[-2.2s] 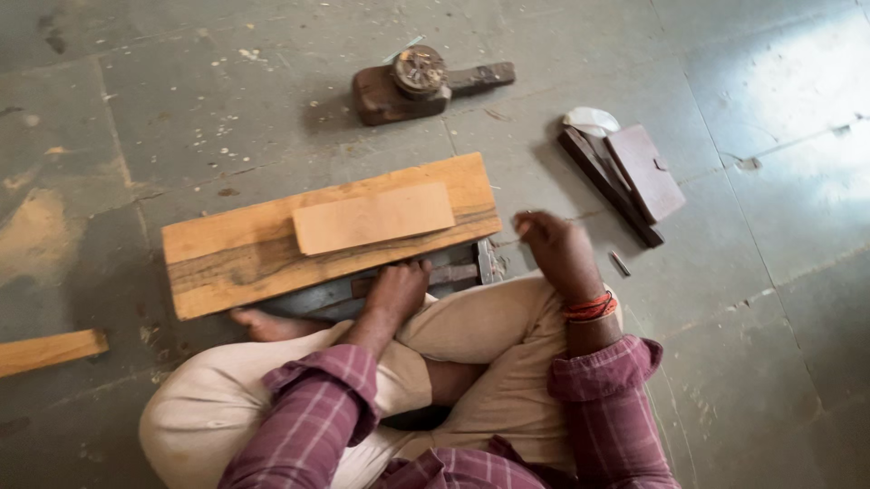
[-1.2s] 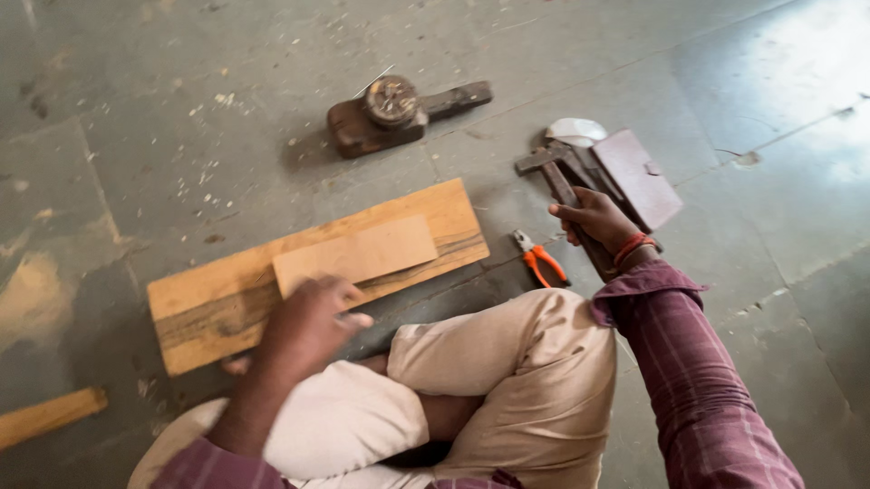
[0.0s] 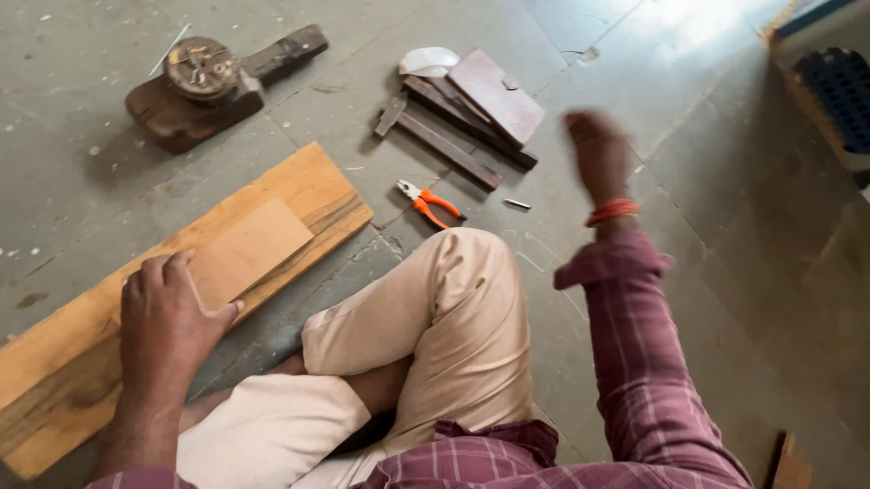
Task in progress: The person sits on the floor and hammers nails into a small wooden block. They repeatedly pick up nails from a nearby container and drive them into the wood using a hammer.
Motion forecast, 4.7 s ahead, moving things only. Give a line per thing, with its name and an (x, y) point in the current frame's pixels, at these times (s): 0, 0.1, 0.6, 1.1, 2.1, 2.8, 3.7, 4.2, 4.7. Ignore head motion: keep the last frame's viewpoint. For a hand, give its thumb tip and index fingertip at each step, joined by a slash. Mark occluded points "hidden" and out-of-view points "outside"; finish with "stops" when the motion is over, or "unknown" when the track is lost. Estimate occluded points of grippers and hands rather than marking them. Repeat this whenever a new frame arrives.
small light wooden block: (231, 261) (234, 264) (199, 268) (188, 276) (50, 277) (188, 289) (190, 294) (207, 285) (233, 280)
short pencil: (517, 204) (517, 204) (407, 199) (230, 191) (305, 142) (253, 193) (86, 317) (257, 199) (304, 214)
left hand: (240, 304)/(189, 250) (246, 301)/(195, 247) (282, 329)/(245, 279) (190, 306)/(160, 259) (98, 333)/outside (275, 338)/(232, 283) (278, 327)/(242, 281) (275, 319)/(255, 279) (260, 313)/(270, 295)
right hand: (572, 133)/(572, 123) (538, 172)/(544, 160) (504, 159)/(505, 155) (273, 258)/(230, 196) (310, 169)/(301, 141) (279, 202)/(271, 201) (120, 299)/(109, 302) (279, 186)/(273, 192) (317, 212)/(317, 212)

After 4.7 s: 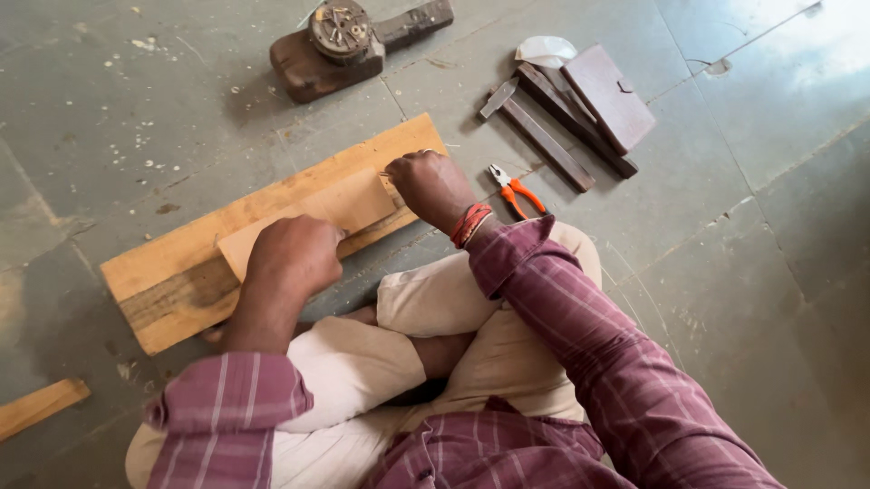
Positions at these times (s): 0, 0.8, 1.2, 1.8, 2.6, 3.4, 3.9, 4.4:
small light wooden block: (313, 221) (305, 224) (311, 220) (235, 265) (233, 267) (106, 269) (131, 257) (109, 268)
short pencil: (385, 174) hidden hidden (188, 279) (155, 231) (584, 177) (559, 153) (460, 181)
left hand: (327, 258)/(338, 244) (294, 238)/(303, 230) (304, 241)/(312, 238) (355, 278)/(327, 234) (346, 272)/(322, 240) (138, 266)/(104, 253) (214, 223)/(198, 213) (226, 225)/(217, 232)
right hand: (396, 174)/(395, 175) (292, 295)/(296, 291) (381, 231)/(389, 233) (208, 263)/(203, 261) (191, 214)/(190, 205) (585, 184)/(577, 176) (565, 168)/(566, 161) (375, 147)/(369, 139)

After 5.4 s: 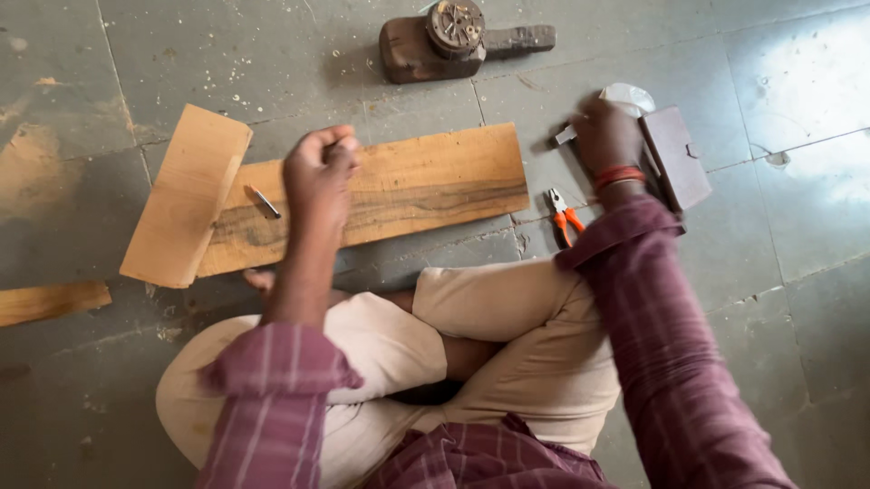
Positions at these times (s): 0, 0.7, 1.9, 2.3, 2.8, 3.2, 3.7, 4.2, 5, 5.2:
hammer with dark wooden handle: (572, 147) (594, 166) (638, 135) (539, 220) (532, 218) (516, 212) (486, 188) (478, 194) (481, 187) (490, 176)
left hand: (348, 146)/(347, 138) (516, 162)/(529, 145) (396, 165)/(392, 144) (444, 154)/(442, 137) (449, 155)/(440, 152) (449, 155)/(439, 150) (447, 158)/(436, 157) (443, 159)/(434, 154) (407, 160)/(417, 113) (409, 161)/(418, 117)
right hand: (571, 131)/(576, 120) (600, 179)/(607, 162) (622, 145)/(640, 107) (533, 249)/(559, 205) (520, 247)/(547, 204) (505, 256)/(533, 202) (488, 254)/(498, 200) (485, 252)/(492, 202) (485, 244)/(496, 195) (489, 249)/(498, 202)

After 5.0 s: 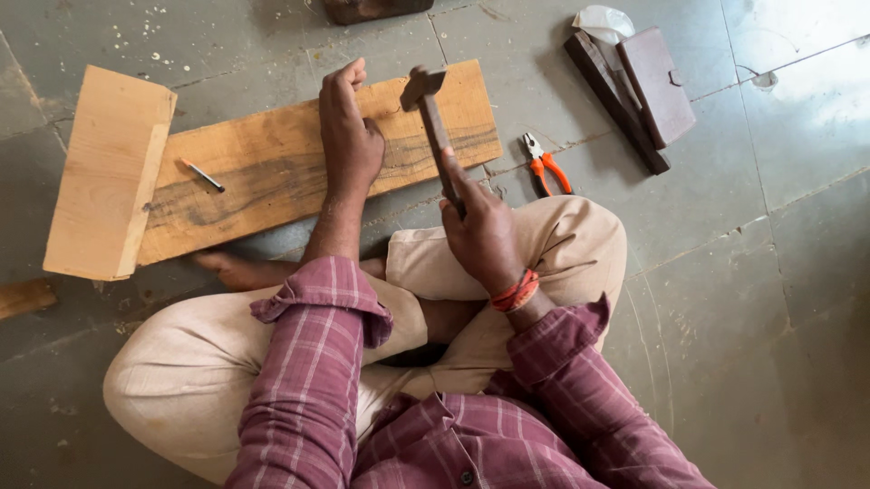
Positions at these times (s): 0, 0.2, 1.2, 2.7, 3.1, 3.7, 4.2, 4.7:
hammer with dark wooden handle: (438, 140) (445, 127) (481, 162) (486, 157) (488, 153) (331, 182) (313, 180) (310, 177)
small metal nail: hidden hidden outside (262, 137) (268, 139) (272, 148) stops
left hand: (360, 116)/(362, 61) (362, 117)/(364, 65) outside (265, 144)/(257, 137) (269, 144)/(261, 139) (270, 152)/(263, 145) (272, 156)/(259, 148) (270, 154)/(256, 149)
right hand: (446, 202)/(452, 148) (451, 207)/(454, 156) (472, 194)/(490, 155) (478, 182)/(497, 140) (479, 183)/(499, 138) (371, 248)/(356, 195) (360, 238)/(332, 188) (351, 238)/(331, 185)

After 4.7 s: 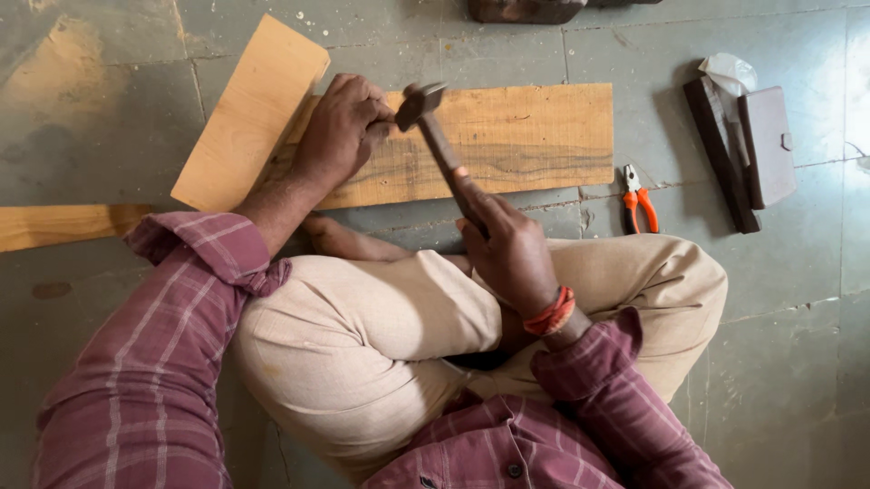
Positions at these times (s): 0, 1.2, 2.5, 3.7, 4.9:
hammer with dark wooden handle: (443, 155) (494, 148) (483, 76) (481, 108) (422, 131)
left hand: (392, 124)/(385, 115) (386, 125)/(387, 112) (349, 112)/(347, 45) (348, 107)/(355, 51) (340, 108)/(344, 47)
right hand: (461, 221)/(463, 168) (500, 230)/(521, 163) (514, 88)/(478, 64) (515, 131)/(490, 91) (458, 177)/(436, 118)

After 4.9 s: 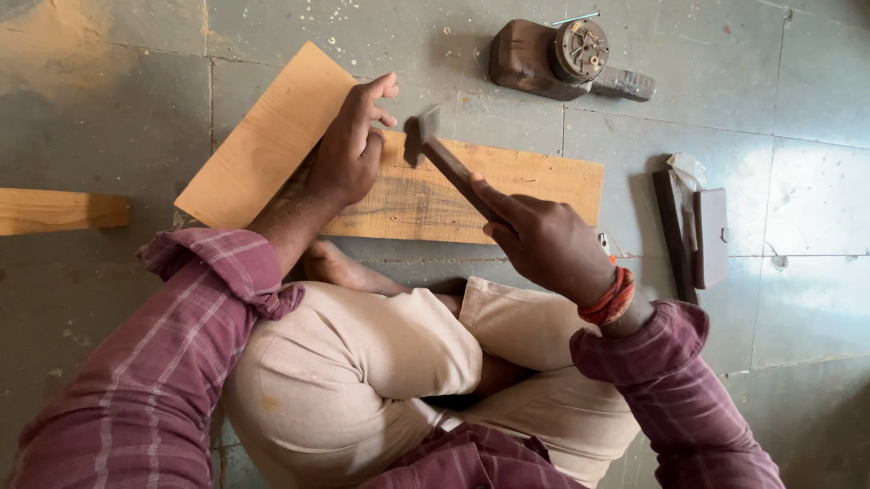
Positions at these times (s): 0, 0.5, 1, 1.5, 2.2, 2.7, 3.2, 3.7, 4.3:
hammer with dark wooden handle: (459, 177) (467, 184) (471, 170) (619, 233) (611, 235) (611, 232) (611, 234) (607, 234) (601, 228)
left hand: (370, 131)/(391, 77) (368, 131)/(389, 77) (371, 128)/(404, 77) (494, 91)/(502, 79) (579, 56)/(578, 57) (583, 62)/(578, 54) (578, 68)/(588, 43) (575, 58)/(576, 50) (443, 45)/(437, 55)
right hand: (485, 226)/(477, 168) (485, 243)/(488, 186) (488, 240)/(492, 186) (613, 246)/(618, 221) (612, 249)/(608, 224) (610, 247)/(607, 222) (612, 247)/(607, 225) (608, 248)/(602, 225) (597, 240)/(601, 214)

